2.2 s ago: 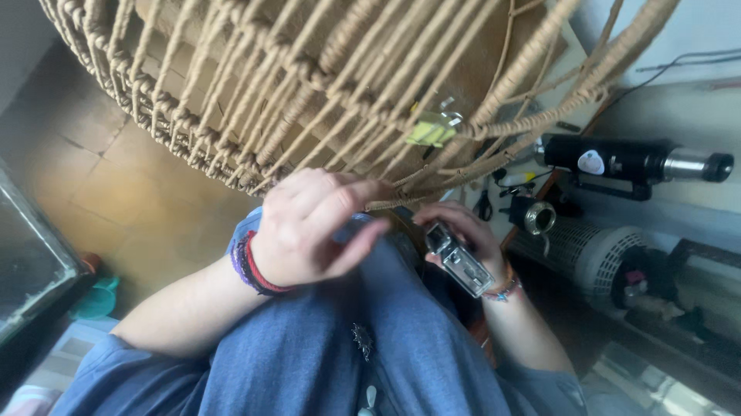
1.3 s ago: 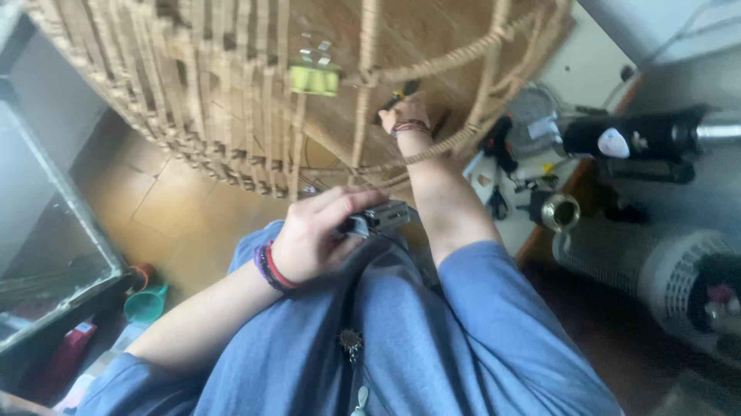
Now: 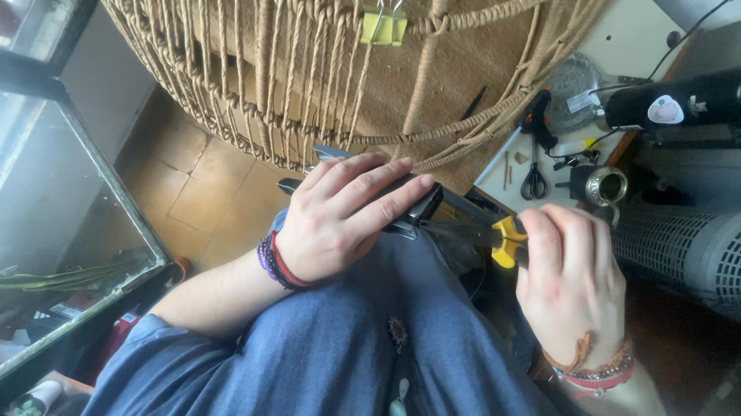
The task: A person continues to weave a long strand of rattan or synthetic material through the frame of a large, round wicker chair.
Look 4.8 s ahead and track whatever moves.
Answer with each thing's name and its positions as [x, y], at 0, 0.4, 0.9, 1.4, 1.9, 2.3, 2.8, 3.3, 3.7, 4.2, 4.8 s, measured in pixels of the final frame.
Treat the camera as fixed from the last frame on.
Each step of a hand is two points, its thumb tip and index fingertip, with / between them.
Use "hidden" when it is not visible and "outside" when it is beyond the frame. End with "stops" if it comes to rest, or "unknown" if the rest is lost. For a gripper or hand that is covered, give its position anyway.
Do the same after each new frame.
grey metal plier stapler: [396, 203] [377, 199] [381, 205] [404, 192] [428, 179] [430, 170] [486, 183] [486, 162] [500, 135] [494, 147] [477, 157]
yellow and black needle-nose pliers: [496, 239] [487, 237] [503, 241] [485, 199] [410, 90] [419, 96] stops
black tweezers: [472, 104] [472, 104] [472, 104] [472, 104] [472, 104] [472, 104] [480, 92] [521, 141] [547, 159] [540, 144] [542, 142]
left hand: [380, 204]/[425, 179] [371, 201]/[414, 178] [353, 194]/[406, 173] [394, 195]/[422, 166] [417, 200]/[439, 165] [423, 197]/[437, 157] [484, 203]/[491, 165] [481, 173]/[485, 144] [494, 144]/[501, 117] [482, 167]/[490, 149] [403, 55]/[402, 57]
right hand: [544, 241]/[527, 214] [522, 263]/[507, 218] [535, 254]/[507, 228] [497, 219]/[502, 197] [409, 105]/[428, 85] [435, 162]/[432, 161] [459, 122]/[459, 103] [501, 155]/[506, 153] [535, 185]/[535, 183] [532, 169]/[531, 168] [540, 171]/[540, 171]

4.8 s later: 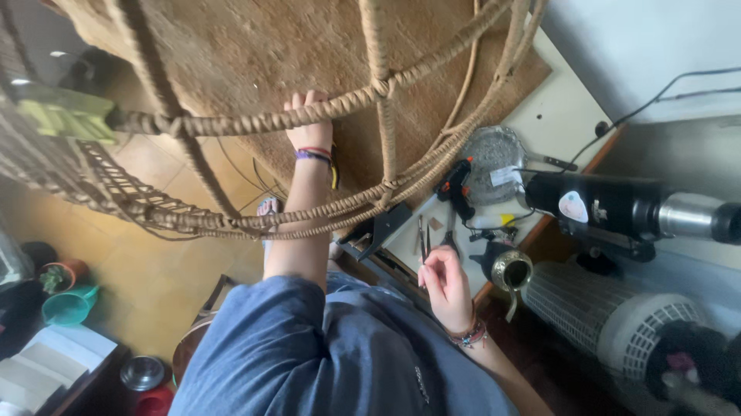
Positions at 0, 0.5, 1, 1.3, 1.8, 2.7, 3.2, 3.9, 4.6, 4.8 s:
black tweezers: [425, 243] [416, 246] [412, 249] [419, 247] [418, 250] [420, 253] [387, 273] [200, 300] outside outside
tan twisted weaving strand: hidden hidden hidden hidden hidden hidden hidden [93, 201] [129, 184] [121, 188]
left hand: [322, 103]/[320, 105] [325, 121]/[310, 117] [326, 108]/[321, 99] [325, 106]/[312, 117] [323, 100]/[309, 106] [352, 171]/[354, 166] [333, 233]/[329, 224] [50, 271]/[39, 218] [68, 215]/[76, 192] [58, 216]/[59, 193]
right hand: [431, 265]/[430, 265] [421, 266]/[420, 265] [421, 271]/[419, 269] [424, 271]/[423, 270] [423, 274]/[424, 273] [424, 273]/[426, 270] [398, 290]/[401, 286] [268, 278]/[269, 250] [162, 275]/[143, 253] [144, 275]/[120, 252]

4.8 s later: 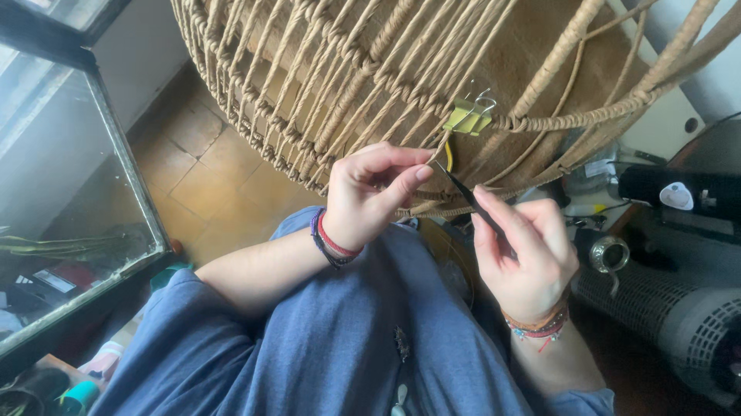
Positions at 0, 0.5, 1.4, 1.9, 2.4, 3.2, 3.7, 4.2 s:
black tweezers: [470, 198] [462, 190] [457, 176] [486, 195] [482, 192] [457, 173] stops
right hand: [480, 212]/[478, 194] [478, 209]/[475, 191] [482, 210]/[472, 191] [491, 201]/[483, 177] [486, 200]/[479, 173] [490, 195]/[474, 177] [484, 190]/[473, 172] [478, 196]/[470, 175]

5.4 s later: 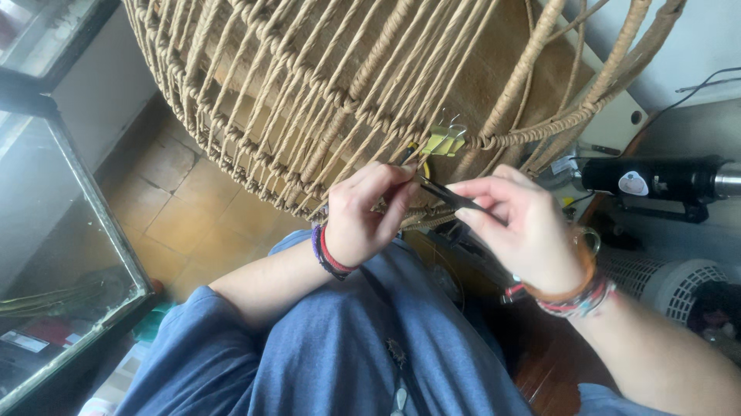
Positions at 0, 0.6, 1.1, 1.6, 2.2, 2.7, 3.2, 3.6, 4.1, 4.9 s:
black tweezers: [456, 200] [458, 201] [461, 203] [447, 206] [453, 216] [444, 210] [463, 222] [457, 220] [436, 202] [465, 213]
left hand: [414, 185]/[414, 181] [417, 184]/[415, 182] [419, 188]/[414, 179] [414, 185]/[413, 179] [404, 206]/[412, 189] [408, 205]/[411, 194] [412, 203]/[406, 208] [408, 202]/[406, 206] [406, 196]/[402, 206] [408, 200]/[410, 204]
right hand: [461, 214]/[451, 188] [461, 207]/[452, 189] [463, 212]/[455, 189] [483, 230]/[461, 218] [473, 230]/[463, 215] [471, 229]/[460, 213] [465, 227]/[459, 211] [462, 225]/[455, 208] [470, 221]/[452, 205] [463, 218]/[458, 200]

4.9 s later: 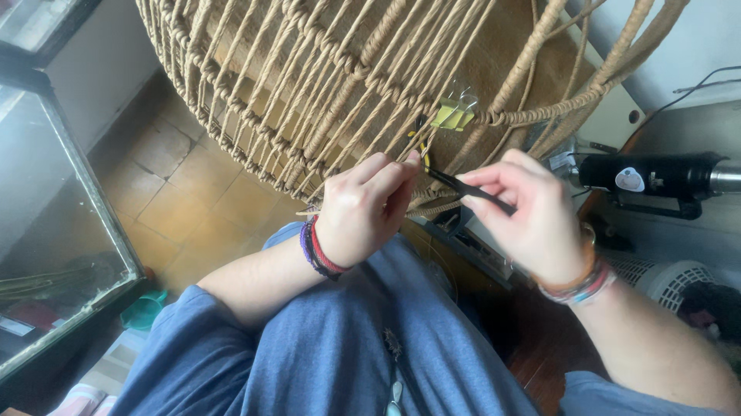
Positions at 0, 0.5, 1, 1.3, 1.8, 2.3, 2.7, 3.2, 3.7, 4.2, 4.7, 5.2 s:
grey metal plier stapler: [484, 245] [484, 245] [484, 245] [484, 245] [484, 245] [484, 245] [484, 245] [512, 200] [506, 228] [516, 268] [491, 240] [477, 204]
black tweezers: [469, 191] [467, 191] [459, 189] [450, 185] [446, 185] [502, 205] [531, 235] [526, 215] [481, 149] [455, 140] stops
tan twisted weaving strand: [424, 149] [423, 150] [420, 152] [420, 152] [420, 158] [405, 160] [396, 160] [396, 160] [396, 160] [396, 160] [396, 160] [407, 164]
left hand: [413, 173]/[415, 178] [413, 172]/[414, 181] [408, 173]/[412, 178] [408, 173]/[411, 178] [417, 177]/[415, 173] [397, 172]/[402, 167] [511, 248]/[504, 236] [480, 227]/[480, 191] [469, 249]/[470, 206] [478, 258]/[447, 193] [415, 206]/[390, 177] [395, 182]/[400, 175]
right hand: [467, 196]/[462, 178] [464, 198]/[459, 180] [470, 194]/[457, 180] [462, 196]/[459, 181] [466, 200]/[457, 186] [494, 223]/[496, 206] [501, 240]/[508, 233] [516, 232]/[518, 220] [467, 161]/[469, 141] [458, 254]/[446, 241] [452, 237]/[446, 215] [471, 229]/[483, 202]

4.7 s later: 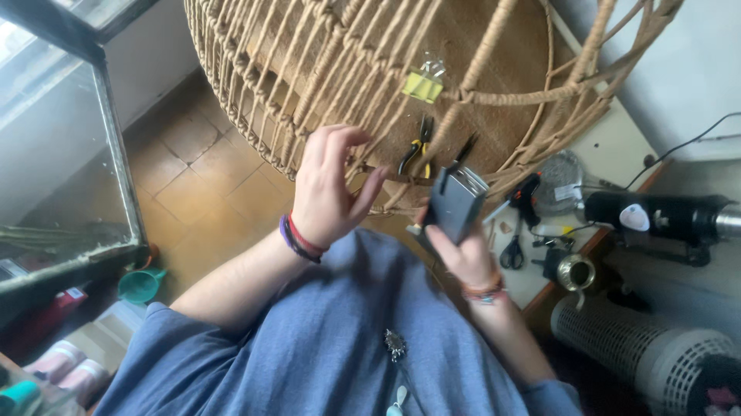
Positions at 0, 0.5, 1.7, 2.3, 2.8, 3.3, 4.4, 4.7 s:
grey metal plier stapler: [454, 206] [448, 175] [399, 123] [409, 125] [424, 140] [430, 155] [410, 86] [394, 132]
tan twisted weaving strand: [384, 127] [389, 132] [393, 118] [392, 124] [397, 128] [399, 131] [402, 125] [400, 125]
left hand: [388, 169]/[368, 136] [372, 143]/[379, 139] [377, 125]/[375, 137] [378, 123]/[381, 141] [383, 128]/[396, 132] stops
right hand: [433, 226]/[430, 204] [451, 217]/[468, 195] [421, 189]/[431, 175] [424, 193]/[435, 169] [426, 200]/[441, 169] [424, 206]/[442, 174] [442, 181]/[416, 149] [454, 120]/[441, 142]

